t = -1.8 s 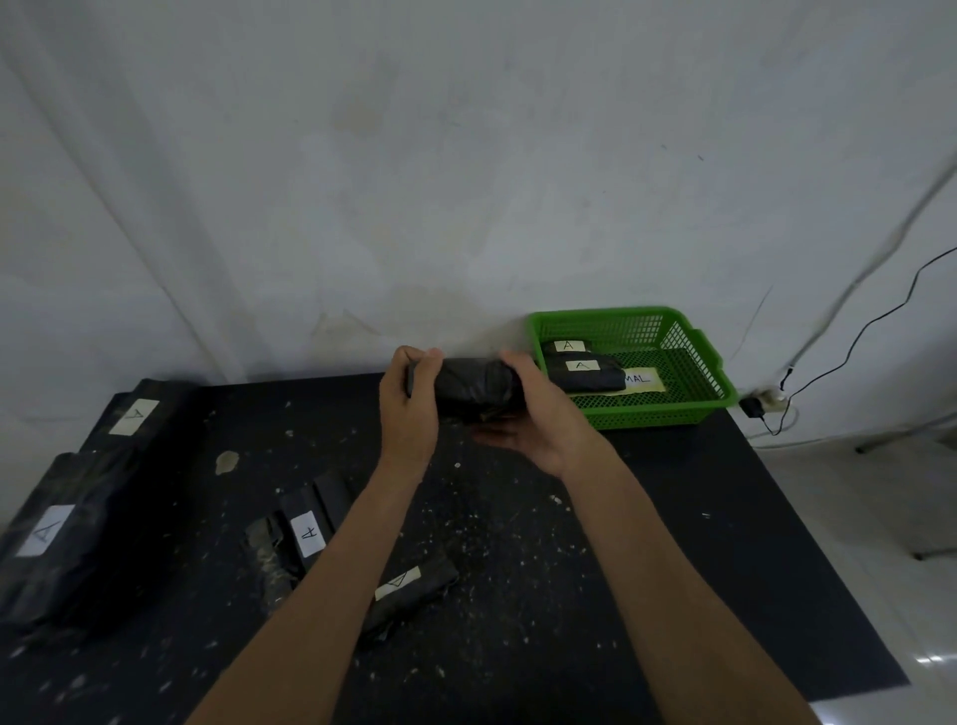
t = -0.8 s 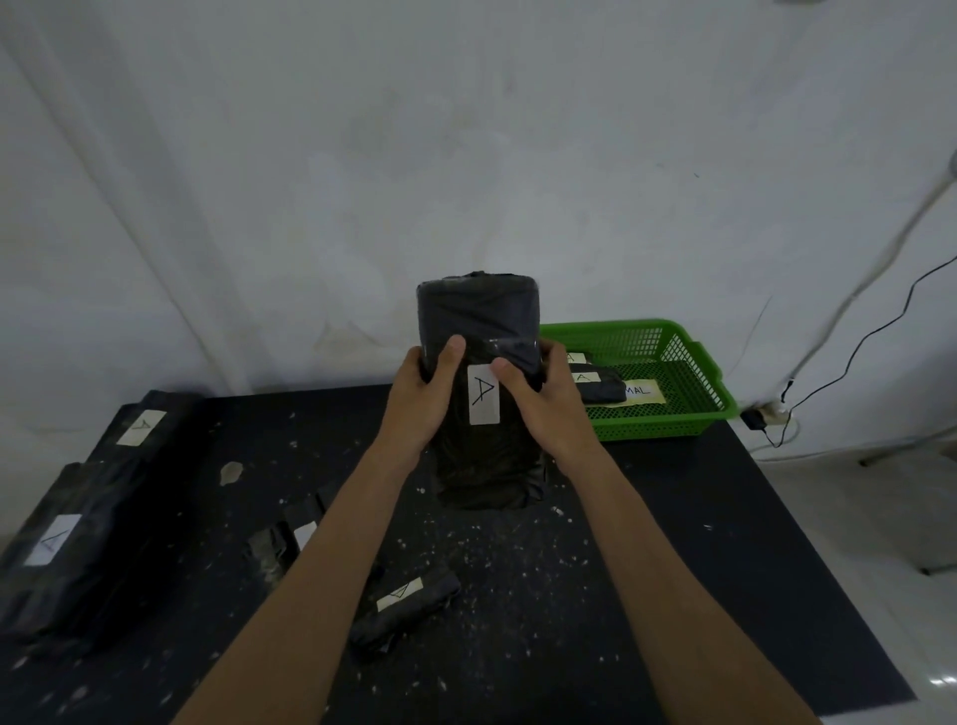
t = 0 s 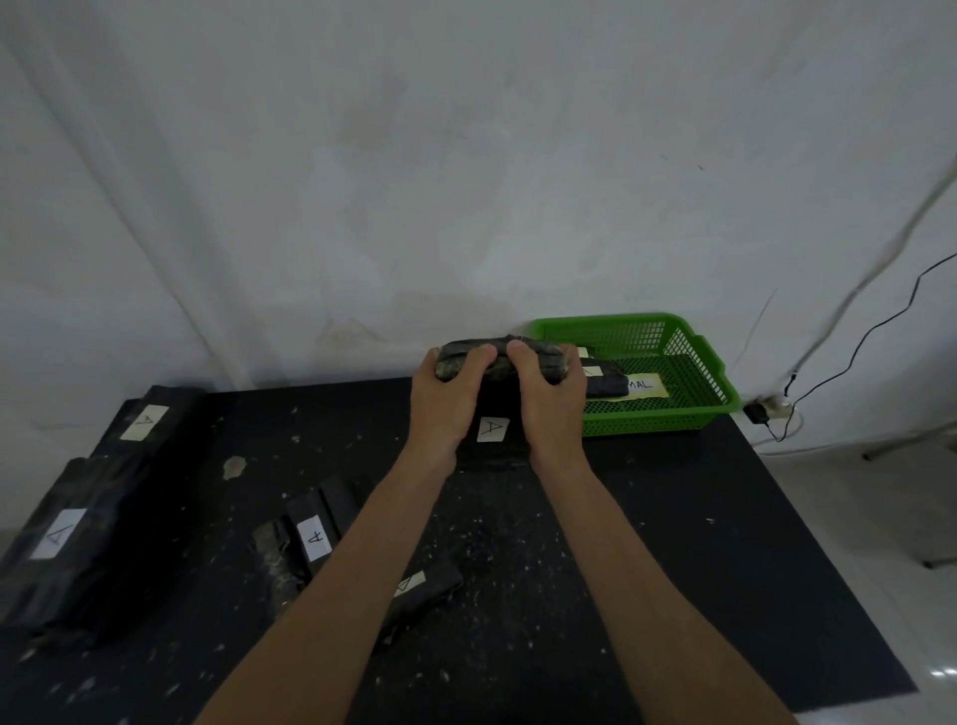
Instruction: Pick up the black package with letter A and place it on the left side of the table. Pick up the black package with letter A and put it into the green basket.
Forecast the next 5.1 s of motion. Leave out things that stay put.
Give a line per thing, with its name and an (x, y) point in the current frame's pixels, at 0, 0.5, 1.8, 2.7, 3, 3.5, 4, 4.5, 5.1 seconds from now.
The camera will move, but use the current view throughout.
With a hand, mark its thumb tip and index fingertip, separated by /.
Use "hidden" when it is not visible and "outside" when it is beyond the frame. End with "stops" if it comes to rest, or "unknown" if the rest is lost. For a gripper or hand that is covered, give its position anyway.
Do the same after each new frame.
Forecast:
wide flat black package labeled A: (496, 404) (497, 451) (218, 478) (216, 452) stops
small crinkled black package with cream A label: (278, 562) (278, 562) (278, 562) (278, 562) (278, 562) (281, 570) (342, 498) (335, 400) (337, 385)
left hand: (486, 347)/(480, 349) (492, 367)/(476, 368) (114, 498)/(115, 477) (148, 501)/(151, 476) (267, 554)/(253, 527) (267, 538)/(253, 537) (316, 475)/(309, 463) (316, 396)/(286, 362) (315, 393)/(282, 331)
right hand: (509, 342)/(520, 355) (517, 350)/(525, 366) (235, 452)/(268, 447) (256, 488)/(268, 479) (272, 588)/(299, 538) (288, 583)/(311, 555) (357, 500)/(361, 484) (353, 400)/(386, 375) (352, 377)/(389, 352)

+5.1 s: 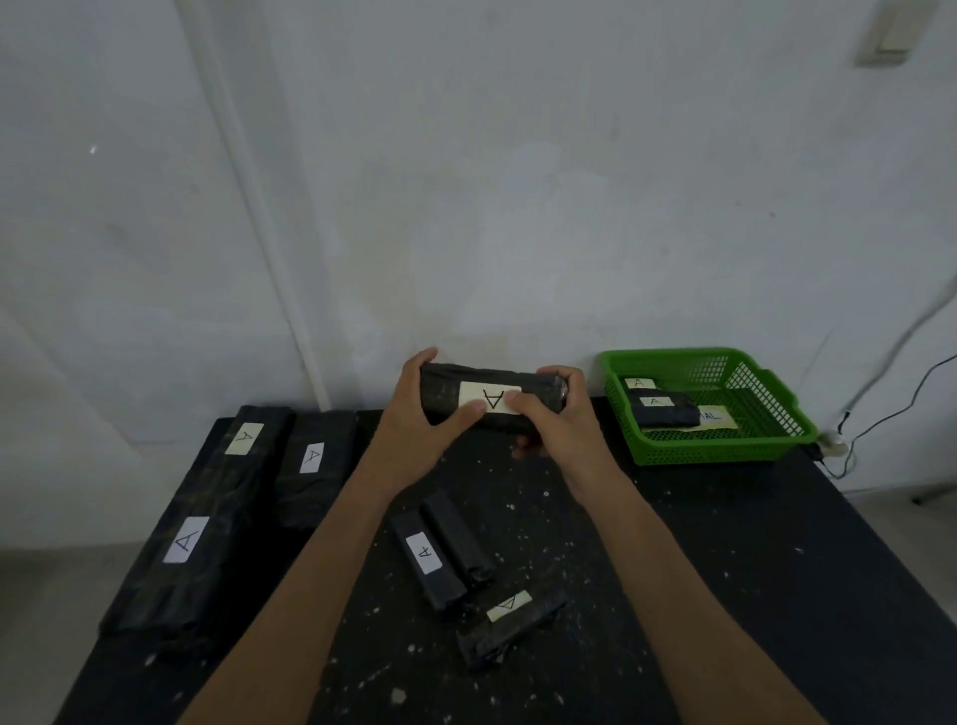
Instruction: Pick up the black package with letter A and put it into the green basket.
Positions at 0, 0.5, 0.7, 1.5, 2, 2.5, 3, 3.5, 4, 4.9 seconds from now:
small crinkled black package with cream A label: (492, 398) (484, 378) (483, 381) (479, 396) (480, 406) (477, 403) (475, 429) (486, 409) (480, 405) (495, 411)
left hand: (478, 404)/(441, 348) (470, 387)/(440, 338) (470, 390)/(440, 341) (466, 402)/(439, 388) (467, 405)/(434, 386) (471, 420)/(442, 385) (457, 394)/(446, 394) (474, 379)/(489, 390) (471, 391)/(472, 383) (485, 383)/(486, 369)
right hand: (506, 391)/(534, 370) (497, 387)/(525, 347) (496, 388)/(526, 349) (490, 399)/(525, 385) (494, 401)/(531, 390) (489, 425)/(527, 374) (500, 408)/(521, 364) (503, 393)/(487, 381) (492, 397)/(479, 387) (514, 369)/(507, 346)

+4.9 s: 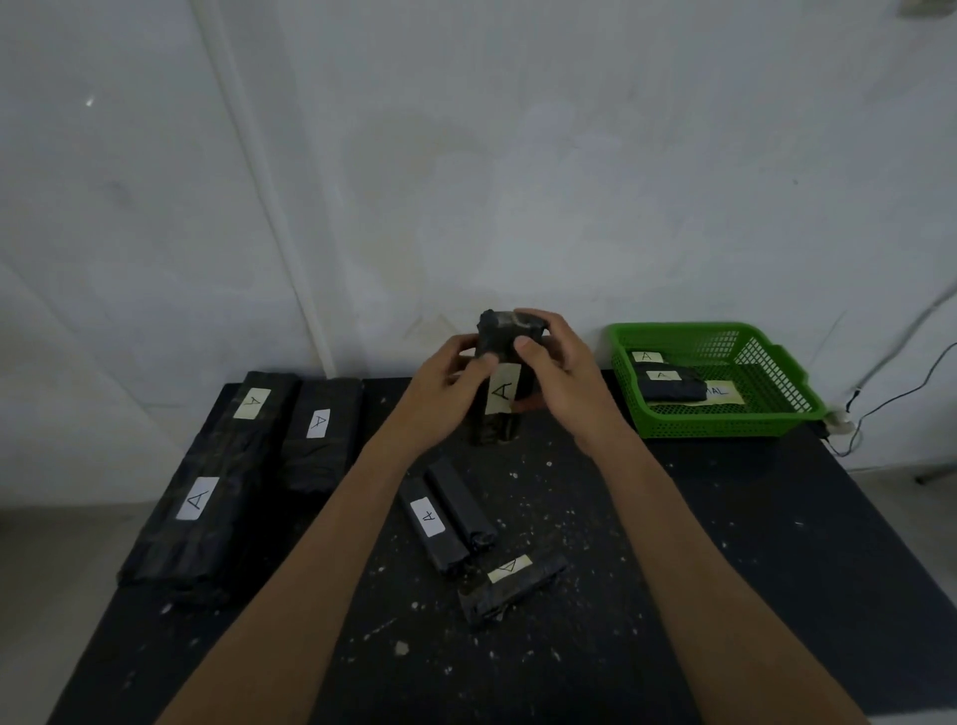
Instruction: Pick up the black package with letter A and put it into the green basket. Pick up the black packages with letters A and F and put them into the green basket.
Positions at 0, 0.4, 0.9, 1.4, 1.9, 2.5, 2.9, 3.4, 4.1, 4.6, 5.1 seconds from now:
small crinkled black package with cream A label: (501, 378) (507, 363) (531, 363) (595, 353) (615, 336) (701, 375) (682, 404) (668, 407) (680, 404) stops
left hand: (491, 351)/(493, 337) (503, 342)/(525, 341) (525, 329)/(547, 314) (579, 337)/(563, 317) (593, 336)/(574, 327) (676, 384)/(656, 358) (658, 401)/(631, 365) (653, 402)/(628, 367) (606, 411)/(593, 393) (430, 512)/(419, 495) (435, 528)/(419, 523)
right hand: (521, 337)/(514, 314) (524, 344)/(518, 341) (545, 336)/(536, 315) (624, 346)/(632, 338) (636, 337)/(661, 343) (729, 395)/(729, 383) (716, 392)/(706, 383) (699, 398)/(709, 396) (649, 395)/(660, 396) (474, 514)/(487, 506) (452, 540)/(458, 526)

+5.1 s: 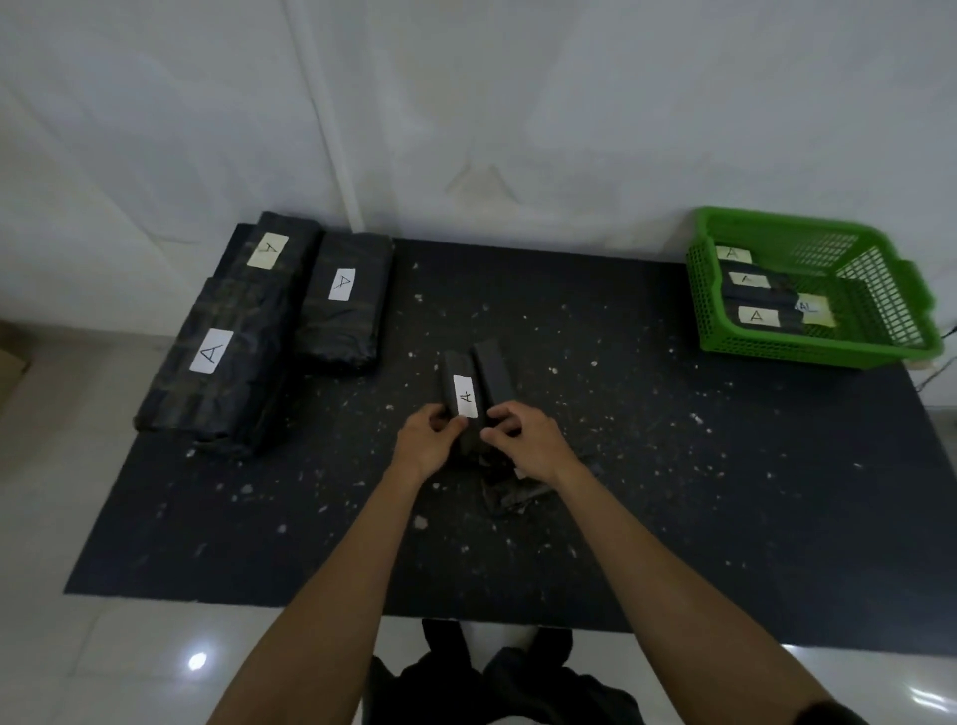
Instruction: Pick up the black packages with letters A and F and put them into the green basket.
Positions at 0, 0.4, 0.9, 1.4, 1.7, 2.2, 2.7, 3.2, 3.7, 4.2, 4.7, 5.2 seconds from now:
slim black package with white A label: (465, 399) (508, 389) (616, 304) (632, 297) (635, 305) (623, 299) (622, 303) (627, 303) (630, 303) (643, 297) stops
left hand: (464, 416)/(447, 407) (482, 371)/(484, 354) (585, 300)/(574, 260) (614, 302)/(572, 258) (632, 293)/(579, 268) (614, 287)/(568, 250) (611, 310)/(585, 284) (613, 297)/(582, 307) (631, 266)/(643, 282) (631, 262)/(649, 265) (635, 323)/(644, 274) (658, 254)/(659, 263)
right hand: (482, 432)/(489, 417) (520, 365)/(545, 318) (640, 304)/(648, 291) (665, 315)/(669, 285) (677, 298)/(665, 298) (651, 303)/(674, 288) (649, 302)/(663, 284) (662, 290)/(669, 293) (673, 284)/(655, 268) (672, 286)/(670, 287) (684, 273)/(683, 247) (684, 268)/(663, 278)

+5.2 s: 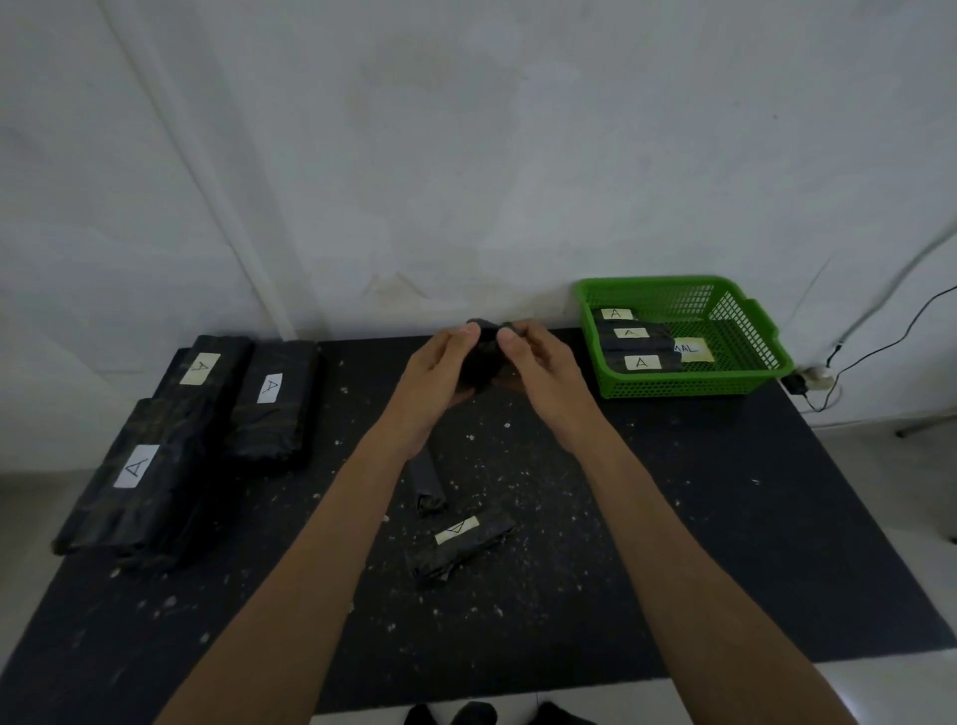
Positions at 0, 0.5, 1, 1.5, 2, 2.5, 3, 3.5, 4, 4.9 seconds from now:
slim black package with white A label: (483, 356) (481, 354) (481, 350) (489, 355) (554, 342) (661, 317) (715, 311) (701, 331) (682, 329) (680, 331)
left hand: (474, 326)/(488, 332) (486, 338)/(486, 332) (472, 340)/(483, 331) (430, 358)/(464, 331) (534, 329)/(552, 313) (641, 305)/(641, 295) (627, 344)/(608, 312) (615, 341)/(591, 302) (613, 344)/(590, 304) (549, 390)/(553, 375)
right hand: (501, 334)/(491, 344) (491, 349)/(482, 343) (489, 346)/(482, 337) (498, 333)/(533, 310) (582, 334)/(589, 314) (696, 317)/(690, 305) (741, 323)/(754, 326) (711, 341)/(731, 347) (687, 340)/(697, 337) (612, 346)/(615, 346)

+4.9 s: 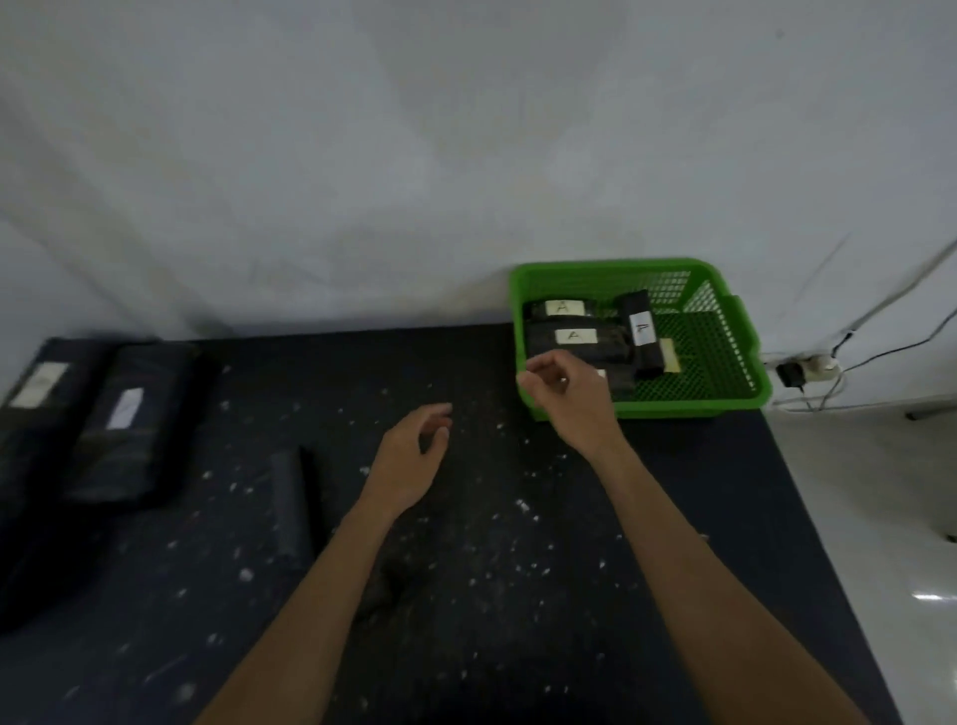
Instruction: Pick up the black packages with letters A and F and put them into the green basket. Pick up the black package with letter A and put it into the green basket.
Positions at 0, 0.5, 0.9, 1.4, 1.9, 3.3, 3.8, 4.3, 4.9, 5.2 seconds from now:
slim smooth black package with white A label: (293, 508) (293, 508) (291, 501) (279, 488) (273, 421) (236, 416) (216, 423) stops
left hand: (442, 430)/(451, 408) (241, 533)/(252, 517) (231, 549)/(244, 534) (230, 497)/(204, 426) (213, 414)/(217, 400) (159, 434)/(149, 385) (122, 437)/(117, 419) (141, 436)/(121, 406) (130, 422)/(126, 393) (130, 425)/(134, 398)
right hand: (521, 377)/(527, 376) (281, 533)/(315, 508) (277, 542)/(316, 502) (308, 494)/(303, 479) (291, 413)/(315, 393) (241, 440)/(302, 380) (224, 442)/(317, 390) (219, 424)/(321, 393) (219, 429)/(308, 371) (220, 447)/(317, 388)

